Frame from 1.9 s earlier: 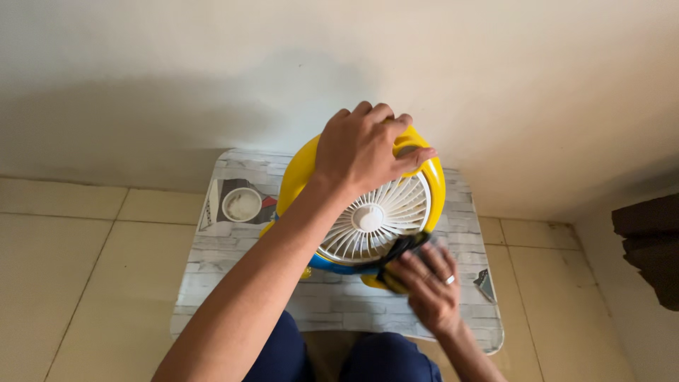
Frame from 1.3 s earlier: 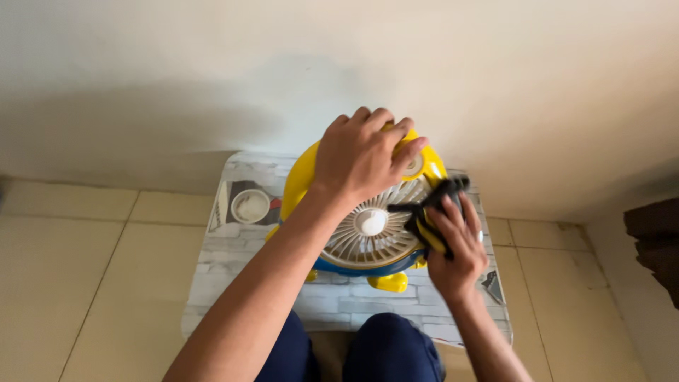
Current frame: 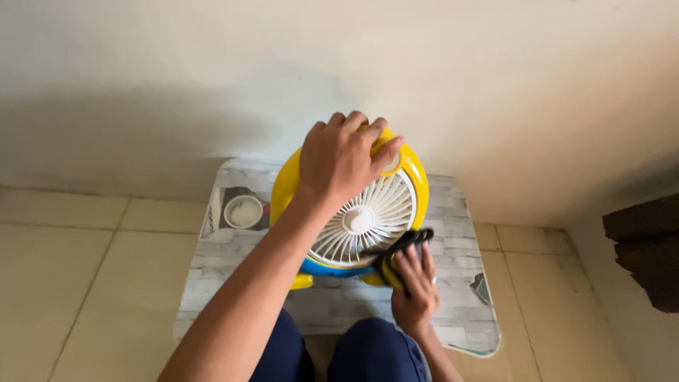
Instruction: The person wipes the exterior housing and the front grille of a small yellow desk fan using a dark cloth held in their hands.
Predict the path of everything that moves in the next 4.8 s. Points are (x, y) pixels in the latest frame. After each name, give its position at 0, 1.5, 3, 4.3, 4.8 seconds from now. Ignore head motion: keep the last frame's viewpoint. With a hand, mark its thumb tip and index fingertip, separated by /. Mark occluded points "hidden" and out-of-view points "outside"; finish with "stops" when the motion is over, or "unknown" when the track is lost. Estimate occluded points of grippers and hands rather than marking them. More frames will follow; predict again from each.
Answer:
dark grey and yellow cloth: (399, 258) (362, 266) (395, 257) (404, 193) (383, 212)
left hand: (400, 143)/(381, 128) (431, 142)/(402, 133) (392, 137)/(375, 123) stops
right hand: (409, 276)/(403, 252) (338, 293)/(319, 280) (389, 280)/(373, 275) (412, 211)/(393, 202) (391, 235)/(373, 222)

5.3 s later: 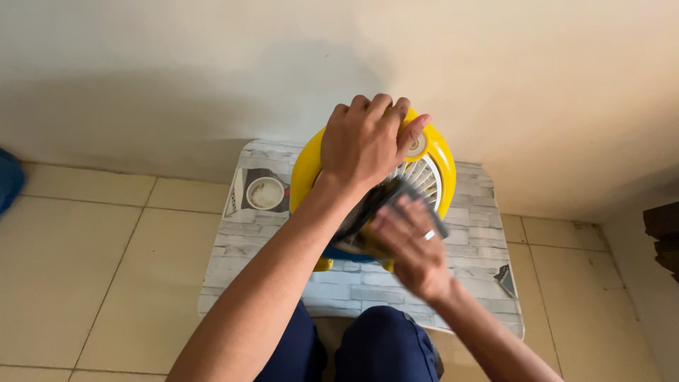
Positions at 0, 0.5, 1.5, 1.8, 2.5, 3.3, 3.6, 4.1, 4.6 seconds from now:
small yellow desk fan: (373, 191) (372, 192) (376, 190) (374, 191) (368, 188) (364, 204) (367, 204) (360, 209) (351, 194)
dark grey and yellow cloth: (390, 214) (419, 193) (424, 214) (437, 209) (411, 238) (441, 177) (440, 209) (414, 194) (409, 191)
left hand: (427, 119)/(403, 105) (430, 121)/(406, 110) (431, 122)/(410, 110) (428, 121)/(406, 109) (407, 112)/(387, 106) (409, 149)/(415, 131) (416, 137)/(419, 129) (405, 134)/(404, 135) (398, 142)/(379, 103)
right hand: (401, 231)/(379, 218) (432, 205)/(413, 187) (438, 229)/(412, 217) (451, 226)/(424, 213) (428, 253)/(403, 241) (460, 196)/(448, 151) (459, 230)/(445, 193) (439, 214)/(419, 178) (428, 217)/(409, 179)

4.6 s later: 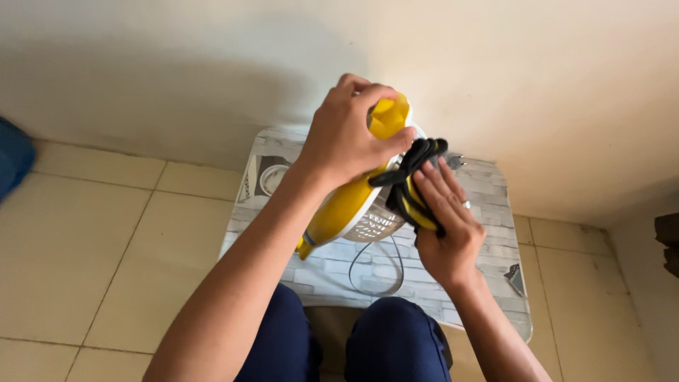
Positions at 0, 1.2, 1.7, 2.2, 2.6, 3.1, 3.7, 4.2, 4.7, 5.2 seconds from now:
small yellow desk fan: (359, 186) (376, 178) (376, 187) (382, 185) (381, 187) (373, 188) (375, 181) (377, 180) (377, 176) (381, 181)
dark grey and yellow cloth: (417, 186) (423, 180) (422, 187) (417, 230) (426, 193) (426, 207) (408, 187) (409, 215) (415, 206) (415, 221)
left hand: (408, 135)/(391, 95) (409, 147)/(421, 112) (411, 154)/(427, 121) (425, 153)/(426, 128) (420, 141)/(418, 117) (401, 151)/(402, 131) (412, 124)/(408, 124) (424, 140)/(405, 119) (418, 133)/(407, 123) (400, 131)/(408, 124)
right hand: (435, 212)/(418, 173) (448, 216)/(428, 167) (443, 212)/(425, 175) (432, 248)/(416, 226) (441, 210)/(428, 176) (463, 229)/(420, 195) (436, 217)/(414, 174) (434, 238)/(411, 197) (442, 236)/(410, 192) (446, 256)/(412, 208)

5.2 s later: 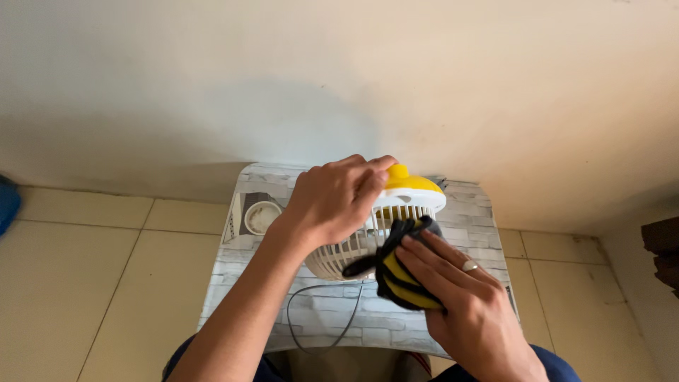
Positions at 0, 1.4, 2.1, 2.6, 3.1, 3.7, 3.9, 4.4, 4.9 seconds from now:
dark grey and yellow cloth: (406, 263) (390, 242) (390, 265) (389, 254) (405, 256) (380, 268) (396, 253) (433, 199) (417, 186)
left hand: (384, 174)/(393, 163) (378, 176)/(382, 168) (379, 172)/(383, 165) (380, 174)/(384, 166) (381, 176)/(385, 168) (381, 177)/(385, 168) (382, 177)/(386, 169) (376, 176)/(380, 170) (371, 176)/(370, 177)
right hand: (440, 298)/(402, 251) (405, 283)/(384, 229) (410, 300)/(379, 247) (407, 293)/(379, 238) (427, 290)/(395, 234) (403, 282)/(367, 252) (415, 271)/(381, 246) (456, 215)/(445, 167) (398, 186)/(392, 134)

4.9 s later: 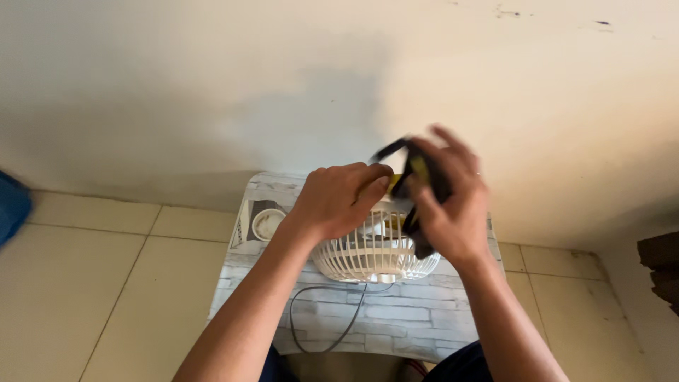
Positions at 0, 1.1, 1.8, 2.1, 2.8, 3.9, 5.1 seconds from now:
dark grey and yellow cloth: (424, 191) (420, 201) (444, 210) (435, 209) (399, 200) (439, 209) (416, 199)
left hand: (381, 181)/(379, 182) (387, 181)/(373, 188) (385, 181)/(374, 187) (386, 181)/(373, 189) (379, 186)/(376, 180) (386, 180)/(379, 176) (393, 194)/(387, 169)
right hand: (406, 190)/(402, 143) (435, 167)/(420, 174) (462, 184)/(443, 195) (452, 175)/(431, 184) (408, 167)/(398, 164) (442, 169)/(433, 174) (425, 161)/(416, 159)

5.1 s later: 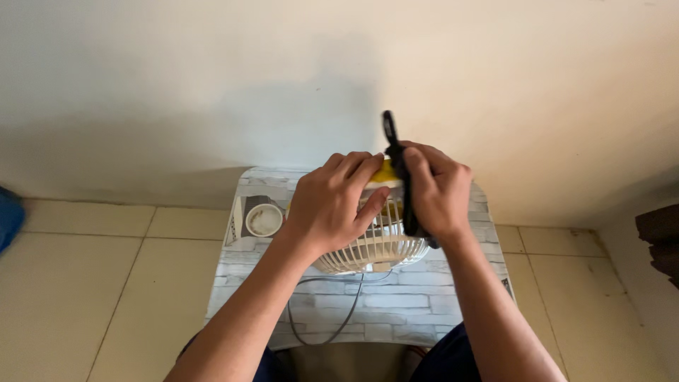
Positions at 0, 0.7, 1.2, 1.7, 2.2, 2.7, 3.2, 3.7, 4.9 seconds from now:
dark grey and yellow cloth: (408, 189) (395, 184) (430, 193) (437, 222) (441, 201) (405, 194) (399, 188) (426, 191) (440, 192)
right hand: (416, 149)/(407, 147) (379, 162)/(381, 143) (422, 154)/(415, 153) (436, 180)/(419, 181) (443, 165)/(416, 169) (395, 157)/(389, 142) (381, 169)/(380, 143) (417, 154)/(418, 151) (448, 152)/(418, 155)

